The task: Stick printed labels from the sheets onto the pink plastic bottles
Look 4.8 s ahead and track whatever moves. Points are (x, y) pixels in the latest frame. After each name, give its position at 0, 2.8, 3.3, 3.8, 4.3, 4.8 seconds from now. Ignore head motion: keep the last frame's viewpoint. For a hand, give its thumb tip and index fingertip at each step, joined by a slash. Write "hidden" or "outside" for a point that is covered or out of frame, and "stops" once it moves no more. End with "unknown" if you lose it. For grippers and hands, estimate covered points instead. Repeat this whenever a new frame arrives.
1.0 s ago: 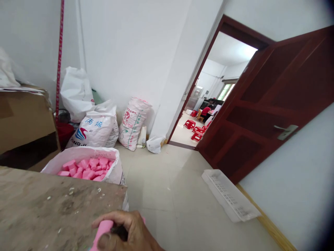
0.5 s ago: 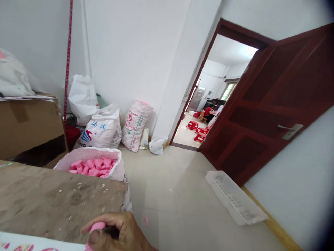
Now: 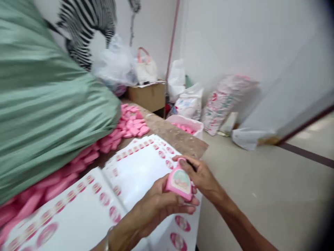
pink plastic bottle: (180, 181) outside stops
pink plastic bottle: hidden hidden (120, 158) outside (57, 232) (60, 230)
black tweezers: (191, 165) hidden (124, 144) (109, 165) (93, 188) (94, 191)

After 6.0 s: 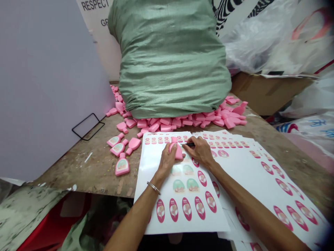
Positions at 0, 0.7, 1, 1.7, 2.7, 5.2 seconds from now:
pink plastic bottle: (176, 150) (176, 154) (175, 155) (174, 163) (142, 155) hidden
black tweezers: (189, 145) (197, 153) (196, 155) (195, 150) hidden hidden
green woven sack of bottles: (97, 227) (97, 227) (97, 227) (97, 227) (97, 227) outside
green printed label: (183, 147) (179, 155) (177, 158) (174, 166) (139, 159) hidden
left hand: (178, 143)/(178, 145) (166, 143)/(181, 148) (164, 144)/(180, 149) (186, 167)/(181, 155) (135, 153)/(140, 150) (56, 236)/(56, 230)
right hand: (184, 145)/(188, 144) (185, 152)/(182, 150) (183, 154)/(181, 152) (178, 154)/(182, 143) unknown

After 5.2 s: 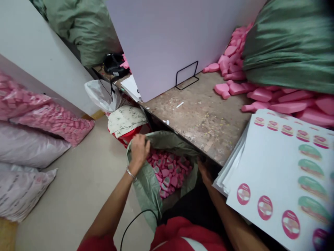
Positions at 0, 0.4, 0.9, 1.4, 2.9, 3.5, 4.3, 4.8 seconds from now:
pink plastic bottle: (222, 90) (222, 90) (222, 90) (227, 91) (312, 148) outside (234, 125) (218, 108)
green woven sack of bottles: (164, 174) (170, 171) (206, 170) stops
green printed label: (310, 151) (310, 151) (310, 151) (310, 151) (310, 151) outside outside outside
left hand: (150, 143)/(149, 140) (182, 142)/(181, 142) (235, 104)/(235, 103) (244, 89)/(236, 90) outside/(325, 146) outside (248, 122)/(236, 120) (271, 104)/(264, 99)

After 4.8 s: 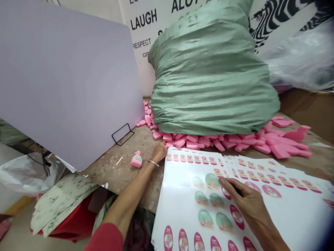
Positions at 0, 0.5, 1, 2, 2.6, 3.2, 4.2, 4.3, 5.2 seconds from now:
pink plastic bottle: (168, 144) (185, 182) (193, 200) (195, 201) (195, 201) (195, 202) (149, 154) stops
pink plastic bottle: hidden hidden hidden hidden hidden hidden (204, 168) (198, 170) (205, 182)
black tweezers: (234, 186) (195, 178) (218, 185) (221, 214) (223, 213) (224, 196) (223, 182) (235, 181) (225, 181)
green printed label: (213, 181) (188, 162) (193, 176) (197, 207) (197, 207) (196, 205) hidden hidden hidden
left hand: (170, 145)/(167, 142) (185, 173)/(186, 167) (183, 188)/(198, 192) (180, 185)/(200, 191) (181, 185)/(203, 192) (203, 216)/(204, 199) (209, 168)/(210, 169) (207, 171)/(206, 171) (212, 175)/(209, 178)
right hand: (219, 182)/(219, 183) (195, 162)/(197, 175) (204, 179)/(202, 176) (207, 207)/(204, 200) (207, 206)/(204, 200) (208, 199)/(211, 186) (218, 181)/(218, 188) (223, 180)/(223, 177) (222, 179)/(223, 183)

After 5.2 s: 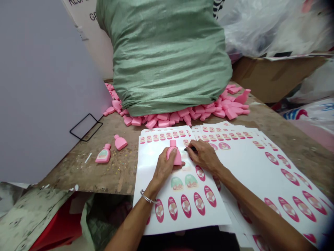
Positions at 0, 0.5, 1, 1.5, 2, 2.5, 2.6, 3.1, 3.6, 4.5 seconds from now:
pink plastic bottle: (174, 155) (174, 154) (172, 153) (174, 156) (174, 156) (174, 157) (174, 157) (179, 165) (113, 146) (110, 149)
black tweezers: (191, 149) (189, 148) (200, 151) (195, 156) (195, 155) (195, 155) (195, 155) (186, 145) (172, 121) (179, 153)
green printed label: hidden (182, 153) (181, 153) (174, 158) (174, 158) (173, 159) (173, 158) (177, 168) hidden hidden
left hand: (178, 148)/(178, 150) (178, 148)/(177, 150) (163, 143)/(180, 151) (161, 146)/(182, 151) (161, 145)/(182, 153) (162, 146)/(182, 152) (162, 146)/(181, 153) (185, 169)/(185, 160) (124, 151)/(114, 138) (160, 152)/(163, 152)
right hand: (188, 148)/(190, 151) (185, 149)/(188, 150) (188, 149)/(188, 148) (180, 153)/(179, 153) (180, 153)/(179, 152) (179, 154)/(179, 152) (179, 154)/(179, 153) (177, 153)/(179, 137) (171, 123)/(171, 120) (177, 153)/(177, 155)

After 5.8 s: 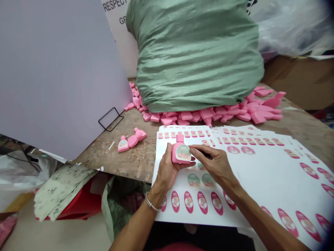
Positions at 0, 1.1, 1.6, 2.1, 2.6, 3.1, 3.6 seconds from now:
pink plastic bottle: (181, 151) (175, 163) (137, 151) (147, 154) stops
pink plastic bottle: hidden hidden (184, 120) (197, 162) (198, 165) (195, 163) (198, 164)
black tweezers: (205, 153) (200, 135) (190, 128) (217, 159) (219, 162) (224, 165) (224, 167)
green printed label: (183, 153) (175, 164) hidden hidden hidden hidden hidden
left hand: (171, 143)/(186, 147) (179, 160)/(182, 156) (158, 140)/(158, 138) (201, 155)/(200, 159) (205, 158)/(203, 160) (199, 157)/(200, 158) (188, 153)/(205, 160)
right hand: (190, 150)/(188, 148) (187, 138)/(189, 130) (187, 128)/(185, 122) (216, 158)/(216, 158) (213, 161)/(214, 163) (215, 163)/(221, 164) (208, 162)/(205, 160)

